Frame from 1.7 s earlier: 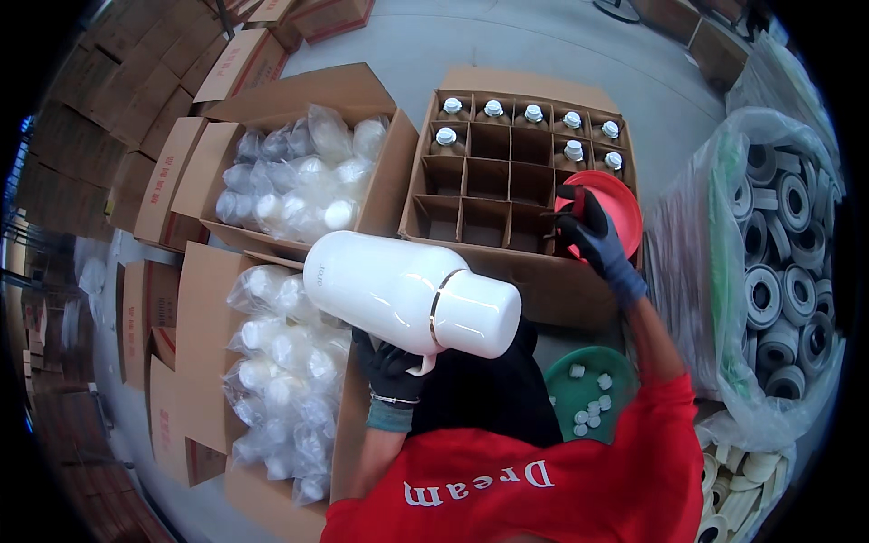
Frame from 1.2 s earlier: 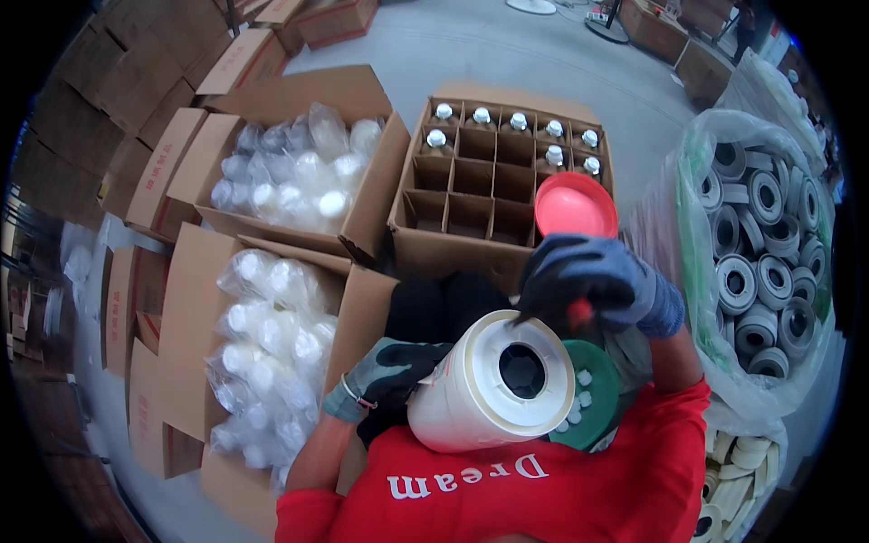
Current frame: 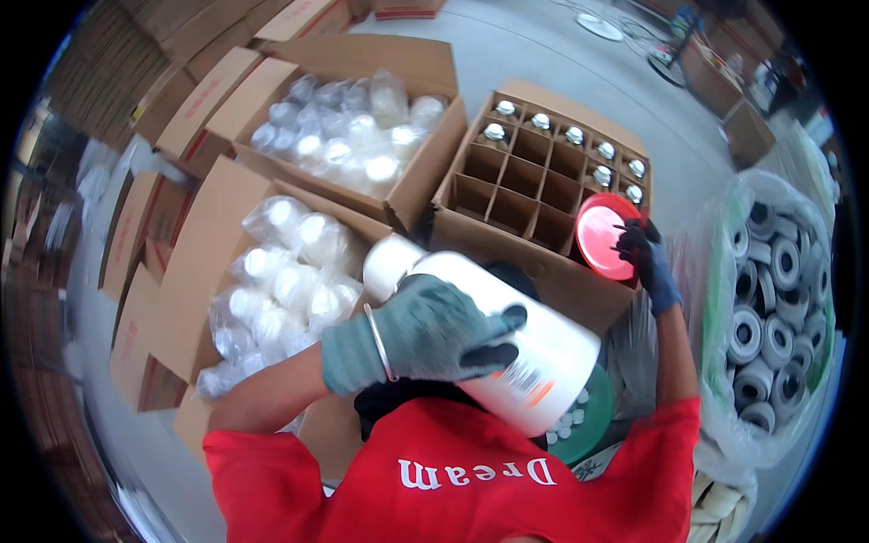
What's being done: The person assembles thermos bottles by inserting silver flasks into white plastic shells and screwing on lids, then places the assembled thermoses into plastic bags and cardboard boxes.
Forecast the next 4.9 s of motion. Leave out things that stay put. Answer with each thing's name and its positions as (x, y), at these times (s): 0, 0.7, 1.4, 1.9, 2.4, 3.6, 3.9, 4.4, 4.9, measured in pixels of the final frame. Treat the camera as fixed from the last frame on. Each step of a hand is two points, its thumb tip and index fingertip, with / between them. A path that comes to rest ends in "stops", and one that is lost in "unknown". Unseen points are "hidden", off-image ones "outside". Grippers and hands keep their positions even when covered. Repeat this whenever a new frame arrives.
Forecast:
clear plastic bag: hidden hidden hidden hidden (348, 112) (480, 180) (482, 211) (463, 239) (450, 280)
cardboard box of bagged thermos shells: (350, 133) (350, 133) (351, 143) (359, 161) (357, 150) (348, 142) stops
left hand: (494, 360)/(510, 325) (443, 224)/(448, 214) (394, 233)/(388, 226) (390, 165)/(384, 162) (342, 106)/(341, 100) (453, 173)/(468, 169) (445, 201)/(444, 194) (390, 241)/(408, 228) (426, 407)/(442, 393)
right hand: (636, 228)/(633, 228) (509, 315)/(510, 316) (414, 184)/(426, 151) (443, 181)/(452, 147) (433, 144)/(440, 118) (496, 189)/(500, 165) (527, 194)/(512, 187) (541, 260)/(548, 238) (527, 335)/(536, 314)

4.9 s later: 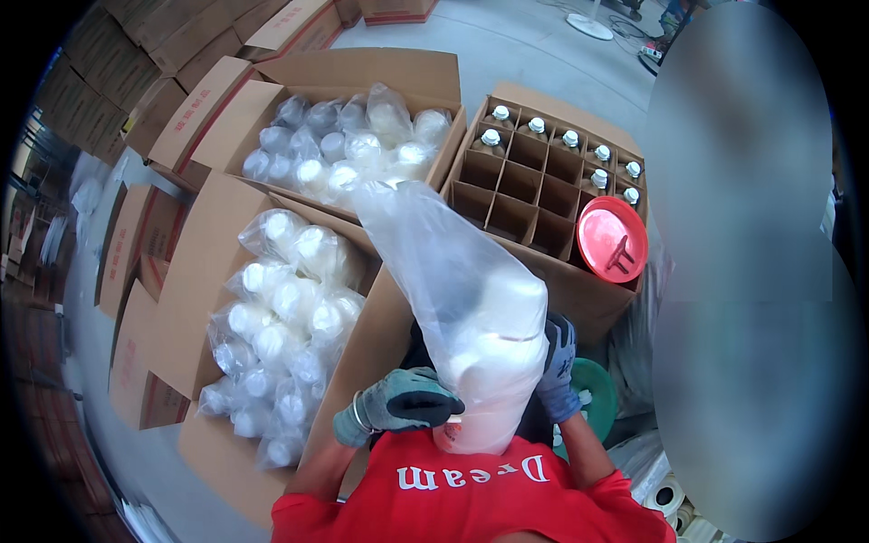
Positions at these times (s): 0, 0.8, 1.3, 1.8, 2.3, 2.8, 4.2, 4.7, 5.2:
cream white thermos: (492, 367) (353, 359) (319, 289) (345, 275) stops
clear plastic bag: (455, 292) (343, 357) (318, 286) (342, 274) stops
cardboard box of bagged thermoses: (278, 337) (278, 337) (278, 337) (289, 356) (299, 336) (307, 325) (293, 381) (295, 399) (308, 394)
left hand: (435, 420)/(450, 406) (344, 393)/(346, 383) (360, 304)/(362, 310) (263, 527)/(265, 516) (309, 457)/(313, 455) (171, 354)/(153, 369) (234, 497)/(238, 501) (239, 518)/(235, 515) (281, 438)/(245, 430)
right hand: (530, 342)/(539, 322) (448, 389)/(431, 360) (339, 265)/(325, 235) (351, 263)/(342, 239) (409, 228)/(415, 225) (422, 249)/(432, 243) (345, 213)/(329, 227) (313, 319)/(308, 307) (386, 327)/(369, 348)

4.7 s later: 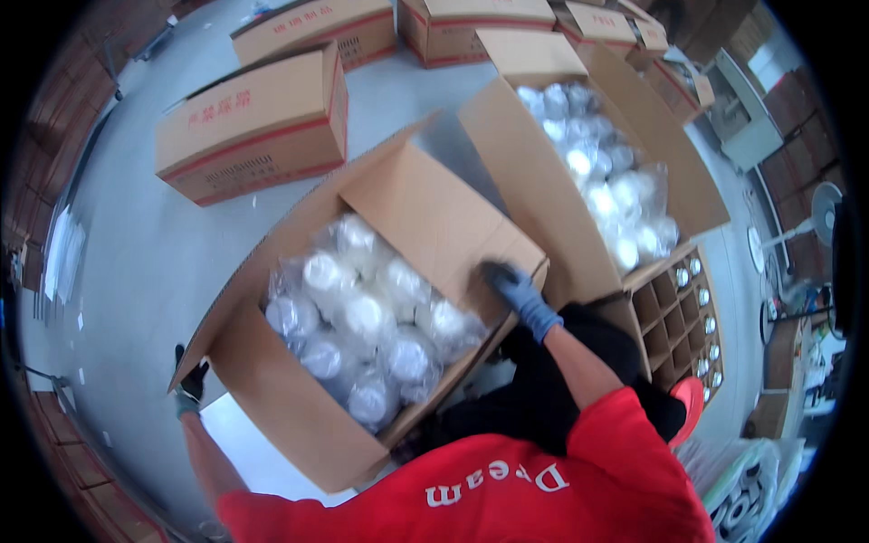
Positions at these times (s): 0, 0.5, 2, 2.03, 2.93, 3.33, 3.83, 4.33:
cardboard box of bagged thermoses: (373, 310) (384, 311) (320, 277) (349, 270) (371, 259) stops
cardboard box of bagged thermos shells: (591, 174) (591, 174) (591, 174) (591, 174) (621, 183) (632, 165) (604, 197) (607, 231)
left hand: (188, 354)/(184, 344) (334, 335)/(307, 296) (362, 184)/(362, 172) (389, 179)/(391, 170) (519, 175)/(533, 155) (548, 175)/(550, 157) (610, 287)/(604, 272) (570, 325)/(570, 296)
right hand: (495, 278)/(495, 262) (509, 330)/(475, 330) (653, 398)/(660, 387) (646, 407)/(652, 397) (584, 283)/(596, 277) (626, 254)/(634, 254) (677, 268)/(673, 257) (580, 382)/(579, 370)

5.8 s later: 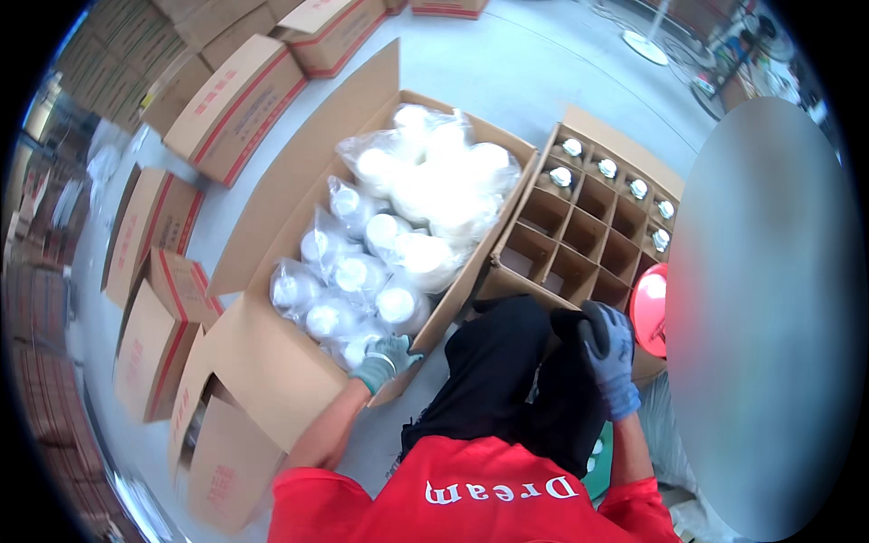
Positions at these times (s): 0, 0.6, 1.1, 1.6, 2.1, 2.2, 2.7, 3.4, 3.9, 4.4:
pale grey thermos shell: hidden hidden (395, 214) (562, 274) (518, 351) (506, 385) (537, 361) (532, 372) stops
pale grey thermos cup lid: (384, 233) (384, 233) (351, 251) (582, 412) (655, 327) (660, 312) (658, 302) stops
silver glass flask: (655, 242) (655, 242) (655, 242) (655, 242) (655, 242) (655, 242) (662, 251) (675, 208) (619, 250) (543, 323)
left hand: (421, 356)/(405, 349) (427, 236)/(424, 234) (380, 188)/(372, 189) (487, 286)/(490, 264) (521, 371)/(526, 318) (507, 369)/(500, 321) (554, 337)/(563, 336) (567, 239)/(571, 223) (546, 238)/(559, 223) (539, 307)/(555, 231)
right hand: (582, 328)/(587, 310) (534, 330)/(532, 301) (525, 317)/(536, 280) (584, 427)/(591, 359) (638, 335)/(671, 317) (644, 316)/(672, 305) (648, 249)/(654, 234) (693, 225)/(706, 204) (672, 260)/(688, 237) (615, 381)/(610, 358)

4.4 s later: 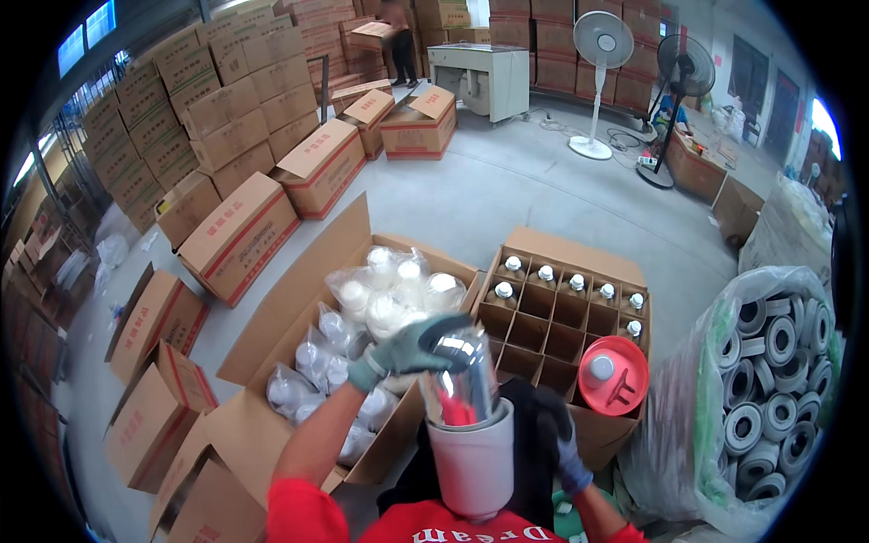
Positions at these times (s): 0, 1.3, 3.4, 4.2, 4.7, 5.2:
pale grey thermos shell: (472, 462) (483, 383) (500, 458) stops
silver glass flask: (458, 376) (520, 369) (509, 426) (509, 426) (509, 426) hidden
grey round thermos base: hidden hidden (585, 334) (548, 335) (529, 329) (516, 406)
left hand: (457, 368)/(465, 317) (482, 414)/(478, 393) (566, 343)/(574, 319) (542, 371)/(534, 327) (520, 357)/(515, 328) (499, 435)/(523, 398)
right hand: (543, 423)/(538, 408) (500, 396)/(530, 320) (624, 366)/(646, 326) (540, 356)/(544, 314) (526, 354)/(536, 317) (540, 393)/(531, 381)

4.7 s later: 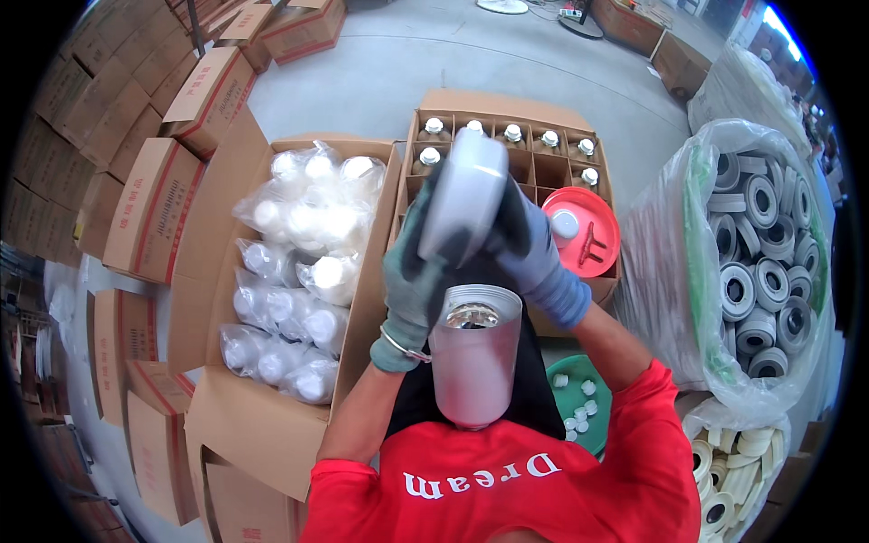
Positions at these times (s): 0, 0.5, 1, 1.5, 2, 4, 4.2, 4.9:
pale grey thermos shell: (475, 356) (475, 356) (472, 374) (490, 392) (477, 415) (507, 342) (520, 364) (466, 354)
grey round thermos base: (463, 198) (475, 296) (478, 317) (560, 367) (553, 411) (590, 344) (588, 331) (477, 294)
left hand: (459, 240)/(444, 201) (464, 339)/(480, 285) (466, 337)/(474, 300) (456, 370)/(456, 365) (450, 371)/(457, 368) (493, 340)/(508, 318) (466, 339)/(473, 331) (415, 346)/(428, 336)
right hand: (468, 232)/(469, 180) (500, 274)/(485, 260) (489, 293)/(469, 285) (551, 342)/(559, 312) (520, 411)/(509, 363) (590, 297)/(550, 303) (604, 395)/(576, 283) (520, 237)/(520, 205)

